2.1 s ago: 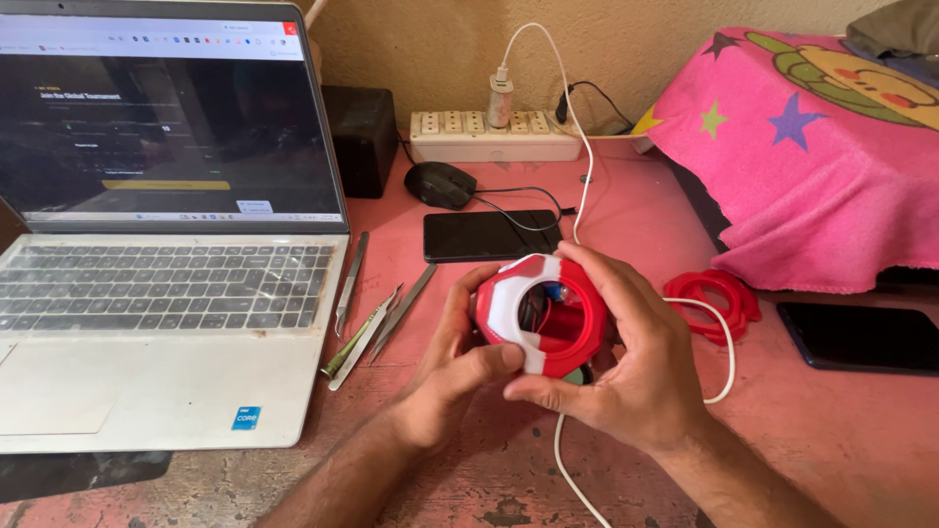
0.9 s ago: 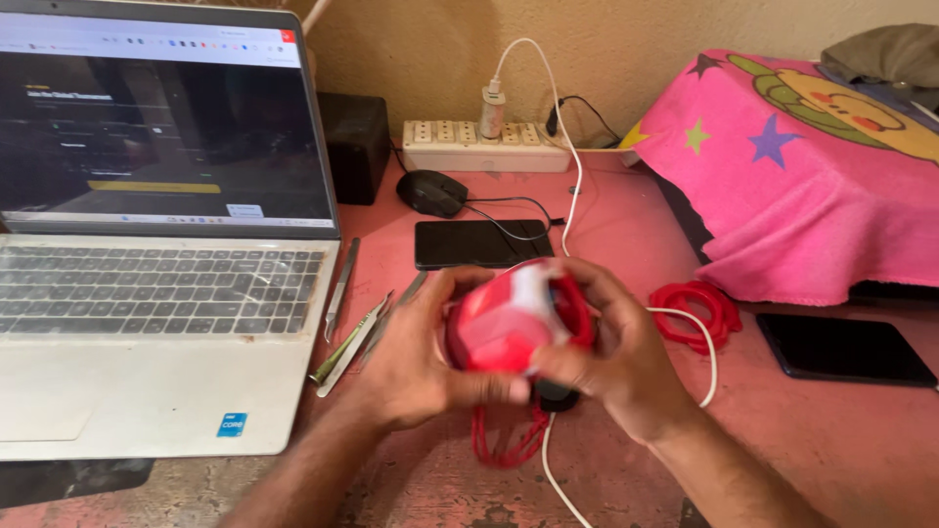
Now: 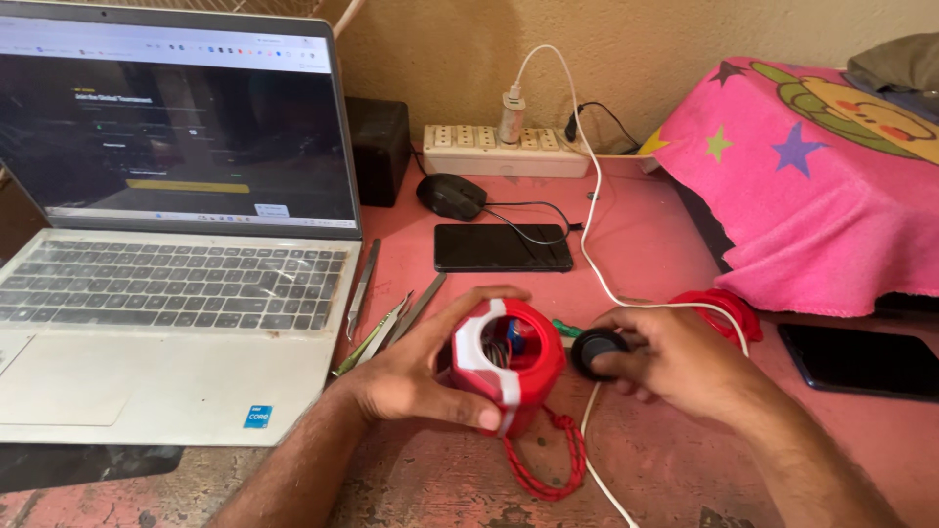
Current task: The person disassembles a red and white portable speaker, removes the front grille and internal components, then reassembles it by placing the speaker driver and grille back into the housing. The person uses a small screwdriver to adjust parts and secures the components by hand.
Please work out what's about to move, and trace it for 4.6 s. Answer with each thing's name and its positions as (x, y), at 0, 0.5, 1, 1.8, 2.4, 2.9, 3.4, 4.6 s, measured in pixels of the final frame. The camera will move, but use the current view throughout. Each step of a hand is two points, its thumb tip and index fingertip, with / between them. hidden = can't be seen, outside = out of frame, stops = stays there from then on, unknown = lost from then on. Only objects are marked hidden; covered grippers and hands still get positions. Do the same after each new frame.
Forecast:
red and white speaker housing: (506, 361) (524, 393) (537, 401) (530, 418) stops
black-rimmed metal diaphragm disc: hidden hidden hidden (555, 350) (553, 331) (534, 338) (537, 307) (558, 368)
black-rimmed metal diaphragm disc: (600, 353) (582, 333) (556, 382) (552, 346) (552, 328) (536, 337) (682, 335) (645, 356)
blue protective film: hidden (588, 335) (562, 382) hidden hidden hidden hidden hidden
left hand: (497, 437)/(517, 300) (521, 491)/(551, 330) (541, 501)/(564, 344) (521, 355)/(546, 330) (536, 365)/(538, 345) (537, 366)/(537, 345) (505, 302)/(504, 306) (513, 324)/(524, 288)
right hand: (591, 365)/(583, 339) (625, 313)/(615, 309) (573, 357)/(562, 347) (585, 344)/(585, 323) (568, 346)/(585, 298) (560, 407)/(563, 348) (696, 267)/(660, 283) (582, 351)/(572, 338)

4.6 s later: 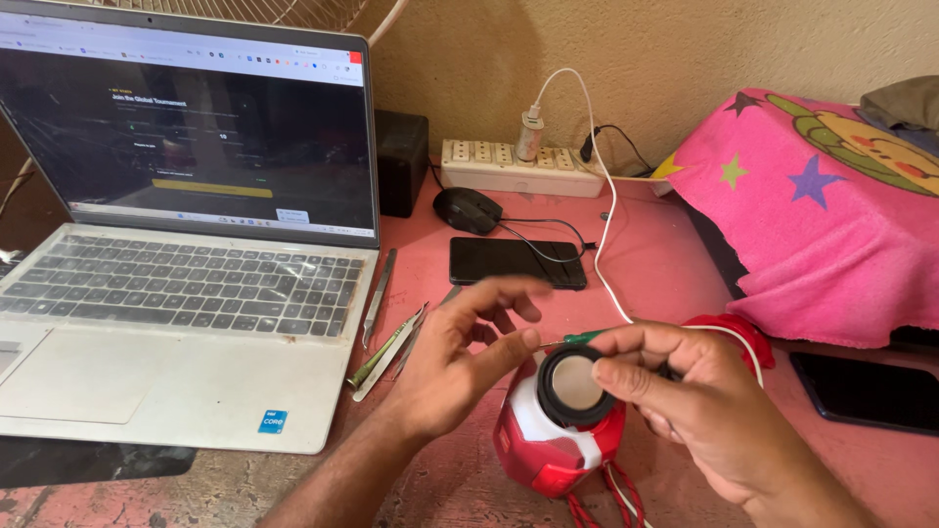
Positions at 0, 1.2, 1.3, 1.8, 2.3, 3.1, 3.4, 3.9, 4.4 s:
red and white speaker housing: (558, 433) (561, 429) (561, 428) (562, 435) (600, 438) stops
black-rimmed metal diaphragm disc: (577, 384) (571, 398) (571, 397) (576, 400) (582, 425) stops
black-rimmed metal diaphragm disc: (668, 375) (680, 402) (682, 371) (708, 390) (681, 408) (675, 415) (665, 434) (672, 418) (676, 420)
blue protective film: hidden hidden hidden (706, 388) (680, 407) (673, 414) (665, 432) (672, 417) (675, 418)
left hand: (535, 338)/(545, 303) (552, 371)/(592, 333) (556, 371)/(600, 356) (575, 385)/(605, 358) (651, 436)/(643, 383) (650, 455)/(644, 399) (635, 437)/(623, 418) (651, 454)/(640, 412) (639, 432)/(640, 406)
right hand: (601, 368)/(590, 354) (641, 356)/(617, 301) (691, 334)/(634, 292) (782, 381)/(648, 256) (769, 420)/(648, 262) (758, 421)/(641, 276) (735, 446)/(612, 289) (752, 419)/(626, 286) (751, 398)/(627, 287)

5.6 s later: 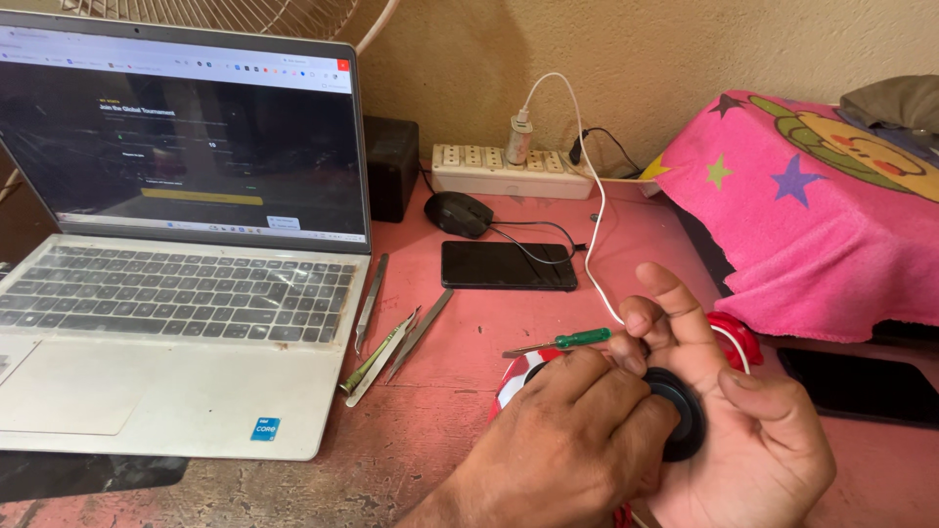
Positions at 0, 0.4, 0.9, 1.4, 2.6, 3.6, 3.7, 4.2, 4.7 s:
black-rimmed metal diaphragm disc: (673, 414) (679, 410) (668, 374) (597, 325) (588, 333) (594, 329) stops
blue protective film: hidden (679, 409) (665, 373) (602, 316) (592, 324) (600, 328) stops
left hand: (643, 449)/(638, 423) (640, 457)/(660, 405) (644, 400)/(619, 378) (585, 338)/(579, 348) (575, 340)/(571, 338) (586, 356)/(573, 351) (587, 360)/(578, 354) (580, 352)/(571, 354) (585, 352)/(575, 350)
right hand: (753, 386)/(641, 284) (754, 376)/(645, 280) (678, 367)/(713, 267) (617, 341)/(623, 315) (611, 350)/(601, 329) (609, 359)/(611, 335) (611, 359)/(617, 340) (621, 351)/(621, 338) (617, 358)/(619, 336)

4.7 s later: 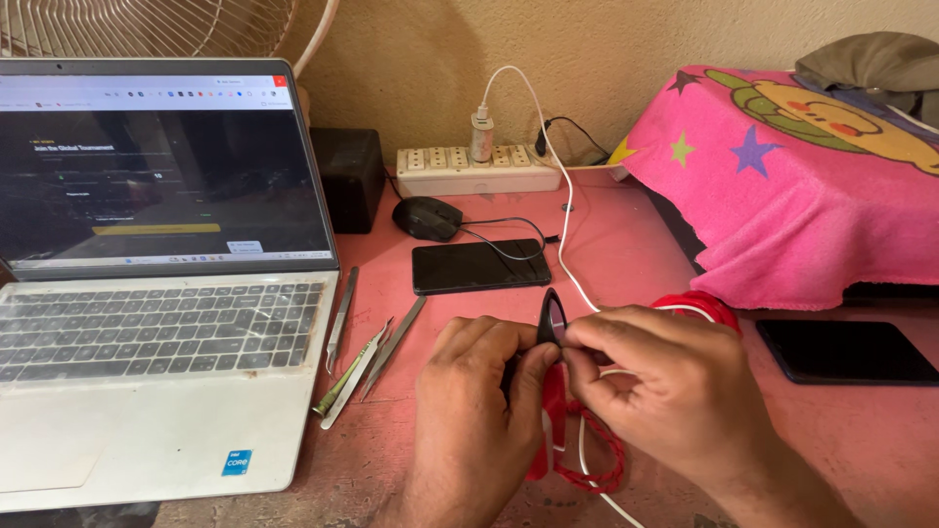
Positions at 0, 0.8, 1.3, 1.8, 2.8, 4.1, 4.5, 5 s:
red and white speaker housing: (550, 422) (550, 422) (550, 422) (550, 422) (550, 422) (526, 430) stops
black-rimmed metal diaphragm disc: (553, 323) (572, 325) (560, 322) (570, 325) (560, 318) (632, 349) (581, 363) (575, 373)
red plastic ring cover: (695, 308) (695, 308) (695, 308) (695, 308) (695, 308) (695, 308) (695, 308) (705, 328)
blue protective film: (558, 320) (564, 323) (552, 315) (578, 298) (615, 274) hidden hidden (614, 334)
left hand: (545, 349)/(535, 348) (549, 354)/(538, 356) (540, 346)/(536, 347) (545, 355)/(538, 351) (517, 342)/(520, 338) (530, 383)/(517, 285) (527, 381)/(553, 357) (528, 379)/(531, 334)
right hand: (577, 351)/(575, 330) (579, 352)/(584, 338) (571, 341)/(568, 323) (573, 349)/(578, 333) (644, 279)/(625, 283) (619, 314)/(609, 328) (577, 349)/(570, 337) (674, 326)/(678, 314)

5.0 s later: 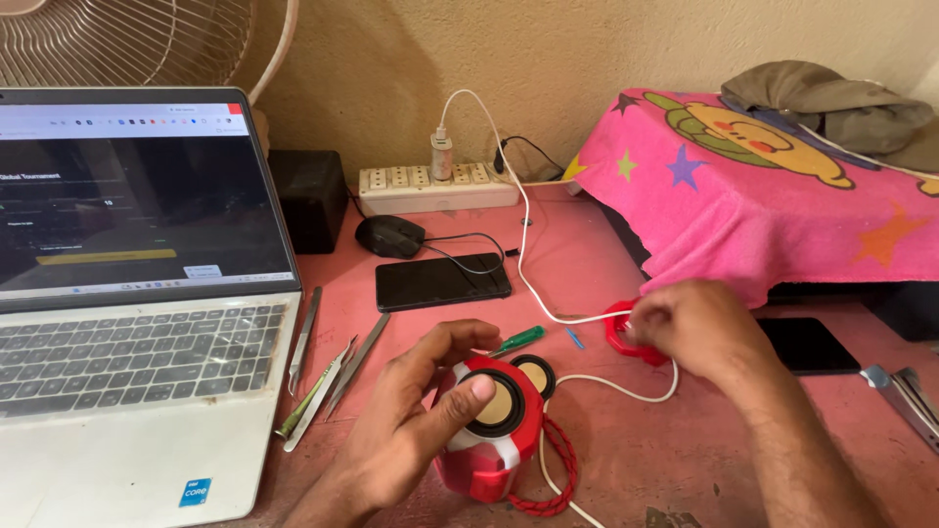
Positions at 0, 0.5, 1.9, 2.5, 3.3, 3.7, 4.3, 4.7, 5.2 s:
red and white speaker housing: (489, 434) (483, 435) (483, 440) (471, 434) (470, 437) (473, 429) (467, 427) (462, 429) (472, 436)
black-rimmed metal diaphragm disc: (491, 402) (492, 400) (521, 405) (514, 375) (516, 379) hidden hidden hidden hidden
red plastic ring cover: (637, 330) (597, 346) (366, 451) (307, 412) (360, 406) (354, 403) (363, 377) (304, 396) (372, 400)
left hand: (486, 385)/(490, 342) (444, 370)/(483, 336) (487, 495)/(509, 357) (480, 452)/(490, 350) (480, 445)/(464, 351) (504, 453)/(460, 320) (499, 424)/(451, 336) (493, 425)/(451, 340) (499, 428)/(459, 341)
right hand: (630, 329)/(634, 317) (614, 324)/(612, 336) (515, 489)/(497, 424) (514, 496)/(478, 362) (524, 493)/(476, 362) (517, 480)/(472, 359) (531, 363)/(483, 332) (524, 407)/(475, 344) (501, 464)/(476, 352)

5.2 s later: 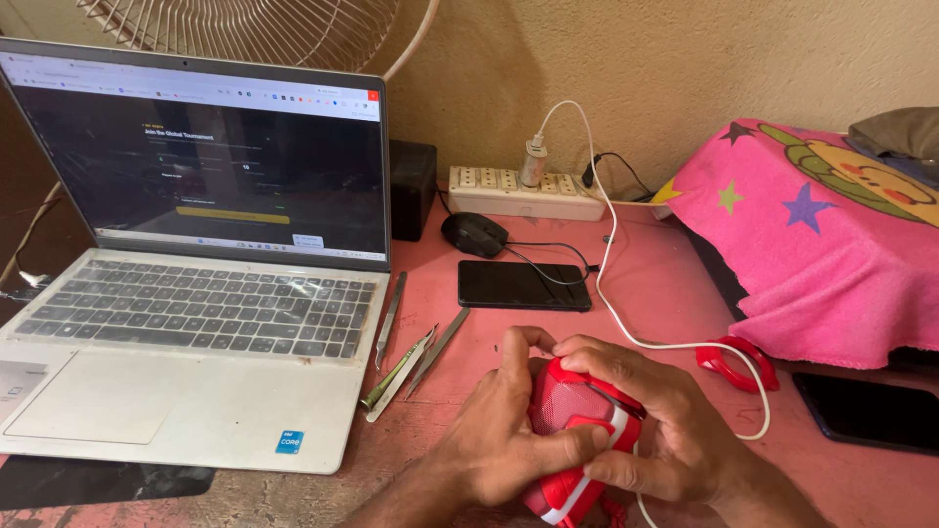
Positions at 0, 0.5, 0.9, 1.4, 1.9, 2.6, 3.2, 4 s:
red and white speaker housing: (582, 440) (555, 456) (549, 434) (547, 432) (538, 415) (523, 391) (527, 375) (528, 375)
black-rimmed metal diaphragm disc: hidden hidden (571, 377) (559, 393) (549, 379) (538, 369) (535, 345) (538, 349)
red plastic ring cover: (599, 386) (578, 398) (562, 379) (554, 392) (546, 381) (535, 372) (534, 349) (537, 354)
left hand: (598, 438)/(554, 346) (547, 352)/(574, 349) (539, 365)/(565, 334) (538, 404)/(567, 358) (542, 468)/(557, 346) (523, 471)/(524, 318) (520, 402)/(535, 332) (549, 420)/(542, 333)
right hand: (590, 474)/(573, 360) (563, 476)/(562, 366) (553, 481)/(566, 362) (564, 512)/(594, 402) (551, 490)/(584, 390) (554, 443)/(567, 390) (536, 444)/(548, 362) (524, 429)/(542, 364)

